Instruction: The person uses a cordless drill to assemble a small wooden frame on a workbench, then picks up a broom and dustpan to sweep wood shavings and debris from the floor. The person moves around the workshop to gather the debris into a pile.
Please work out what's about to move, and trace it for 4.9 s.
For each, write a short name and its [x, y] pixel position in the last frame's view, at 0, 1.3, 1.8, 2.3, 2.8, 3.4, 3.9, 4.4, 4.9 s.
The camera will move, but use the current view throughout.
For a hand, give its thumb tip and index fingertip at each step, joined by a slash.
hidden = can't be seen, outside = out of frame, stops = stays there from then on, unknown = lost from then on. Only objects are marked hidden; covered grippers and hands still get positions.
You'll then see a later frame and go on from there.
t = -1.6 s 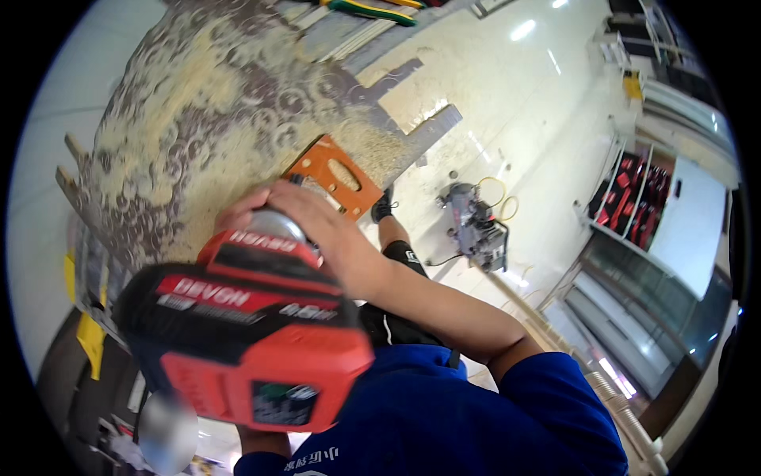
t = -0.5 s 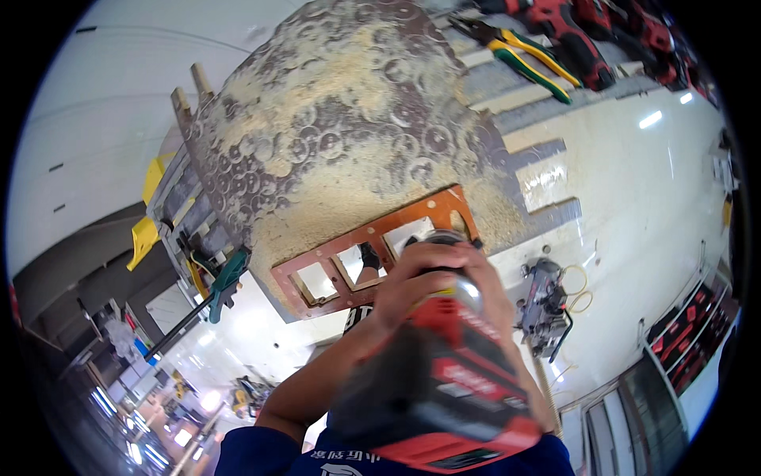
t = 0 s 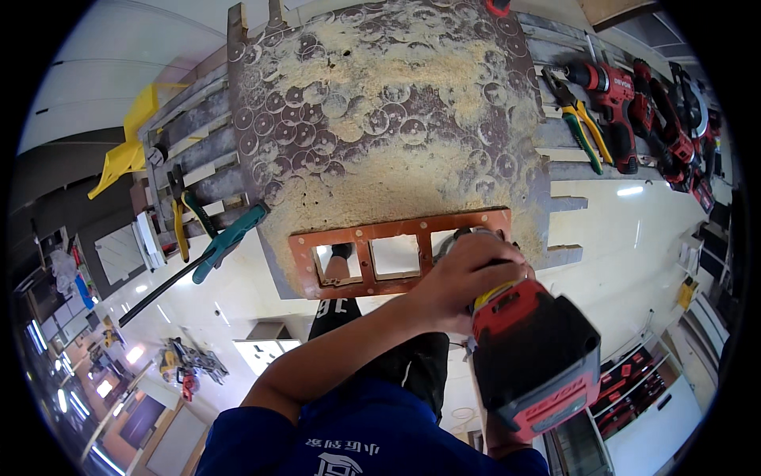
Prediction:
red and black cordless trim router: [517, 333] [458, 356] [522, 341] [528, 319] [527, 280] hidden hidden hidden hidden
left hand: [507, 314]/[526, 269] [470, 329]/[474, 296] [502, 333]/[523, 293] [502, 310]/[525, 260] [511, 294]/[523, 232] outside/[119, 449] unknown
right hand: [477, 293]/[502, 259] [444, 303]/[468, 259] [465, 308]/[488, 268] [481, 293]/[501, 257] [483, 280]/[502, 248] outside unknown

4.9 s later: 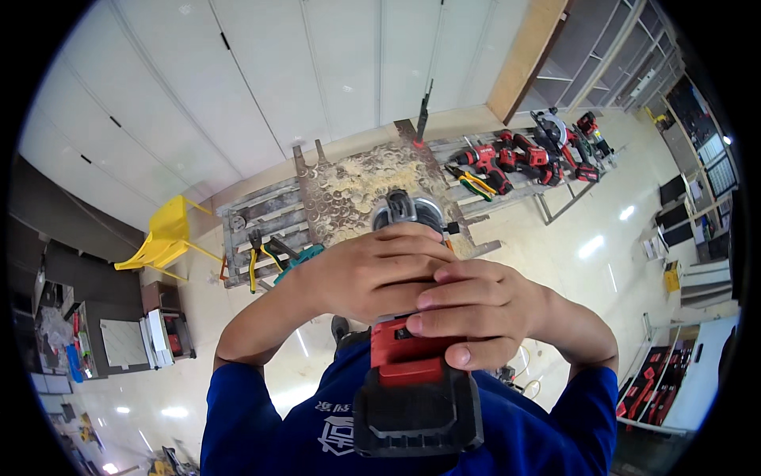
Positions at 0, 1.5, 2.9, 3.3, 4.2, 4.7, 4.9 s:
red and black cordless trim router: [410, 333] [425, 195] [353, 191] [365, 180] stops
left hand: [423, 300]/[438, 286] [474, 194]/[386, 116] [346, 200]/[342, 187] [446, 197]/[434, 186] [406, 368]/[404, 367] [494, 388]/[494, 386] [505, 390]/[507, 388]
right hand: [449, 348]/[442, 356] [569, 314]/[567, 307] [531, 322]/[528, 318] [529, 250]/[525, 245] [482, 201]/[477, 189] [473, 181]/[472, 172] [481, 184]/[477, 175]

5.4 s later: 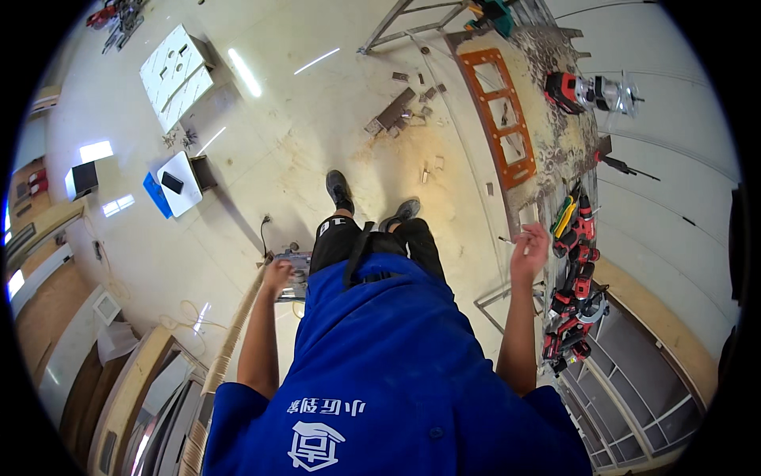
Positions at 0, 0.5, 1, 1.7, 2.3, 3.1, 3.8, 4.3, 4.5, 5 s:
left hand: [288, 263]/[291, 262] [247, 212]/[250, 209] [199, 182]/[204, 182] [170, 77]/[173, 78] [301, 104]/[299, 98] [347, 109]/[347, 102] [317, 176]/[317, 169] [363, 164]/[358, 154] [364, 192]/[360, 181] [423, 122]/[428, 103]
right hand: [522, 235]/[531, 224] [443, 260]/[445, 254] [362, 185]/[356, 187] [288, 227]/[285, 228] [306, 251]/[289, 232] [433, 270]/[436, 267] [546, 229]/[559, 228] [541, 216]/[554, 214] [535, 233]/[548, 229] [518, 209]/[549, 198]

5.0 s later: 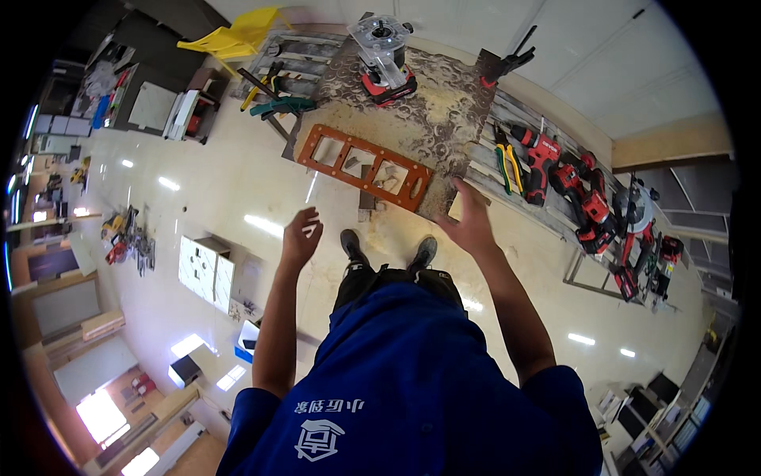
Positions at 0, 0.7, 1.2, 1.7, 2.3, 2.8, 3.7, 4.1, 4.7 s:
red cordless drill: [541, 159] [541, 159] [543, 160] [552, 155] [454, 196] [267, 190] [271, 159] [269, 153] [271, 139]
left hand: [320, 225]/[314, 209] [283, 136]/[282, 128] [293, 232]/[294, 225] [328, 220]/[330, 213] [333, 214]/[340, 206] [286, 233]/[280, 185] [272, 176]/[275, 162] [270, 170]/[274, 157] [266, 158]/[276, 147]
right hand: [440, 216]/[457, 180] [443, 222]/[467, 198] [533, 195]/[550, 196] [540, 173]/[549, 183] [428, 204]/[437, 186] [256, 228]/[273, 187] [474, 235]/[483, 226] [463, 229]/[472, 223] [477, 224]/[474, 221]

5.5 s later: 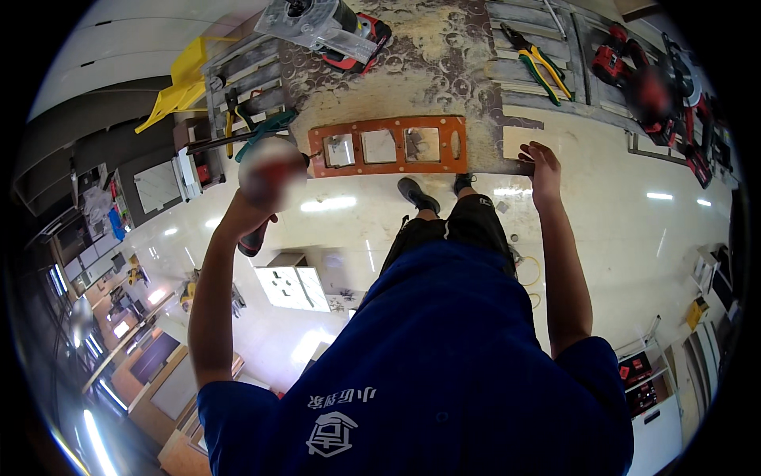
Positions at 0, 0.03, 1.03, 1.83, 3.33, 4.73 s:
red cordless drill: [270, 178] [271, 178] [390, 134] [395, 133] [328, 275] [322, 270]
left hand: [277, 203]/[279, 186] [276, 204]/[279, 186] [393, 163]/[396, 148] [383, 154]/[384, 133] [341, 284]/[337, 271] [337, 279]/[333, 268]
right hand: [533, 148]/[529, 142] [534, 149]/[529, 142] [527, 154]/[523, 148] [523, 155]/[519, 148] [423, 83]/[430, 71] [390, 172]/[365, 130]

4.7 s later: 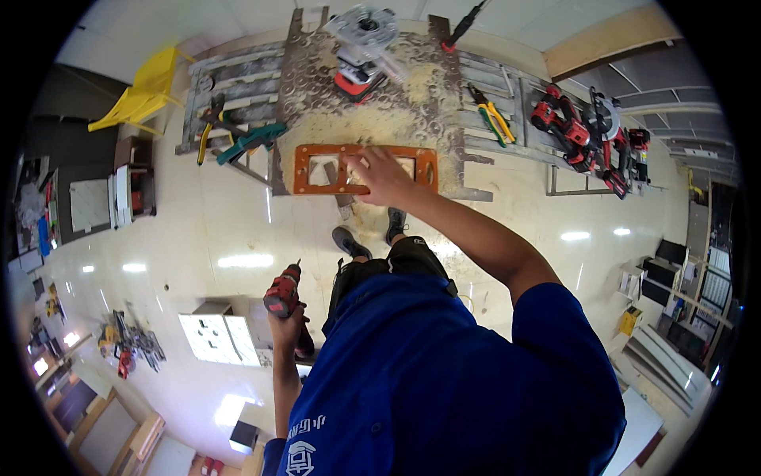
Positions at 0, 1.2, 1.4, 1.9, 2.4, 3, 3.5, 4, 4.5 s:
red and black cordless trim router: [361, 54] [361, 54] [361, 54] [361, 54] [361, 54] [361, 54] [358, 51] [340, 49] [207, 26]
orange frame template with three openings: [365, 170] [409, 146] [512, 157] [558, 194] [545, 221] [548, 204] [528, 243] [530, 197] [501, 190]
red cordless drill: [284, 297] [298, 286] [323, 266] [530, 111] [515, 107] stops
left hand: [300, 307]/[294, 297] [312, 299]/[306, 285] [331, 290]/[333, 277] [509, 118]/[513, 90] [498, 124]/[502, 100] [344, 103]/[307, 83] [378, 74]/[342, 50] [359, 54]/[334, 30] [221, 31]/[208, 12]
right hand: [362, 198]/[347, 156] [476, 166]/[473, 152] [541, 197]/[542, 190] [575, 219]/[577, 213] [561, 238]/[560, 234] [555, 226]/[557, 216] [532, 258]/[533, 252] [537, 209]/[536, 202] [503, 204]/[502, 206]

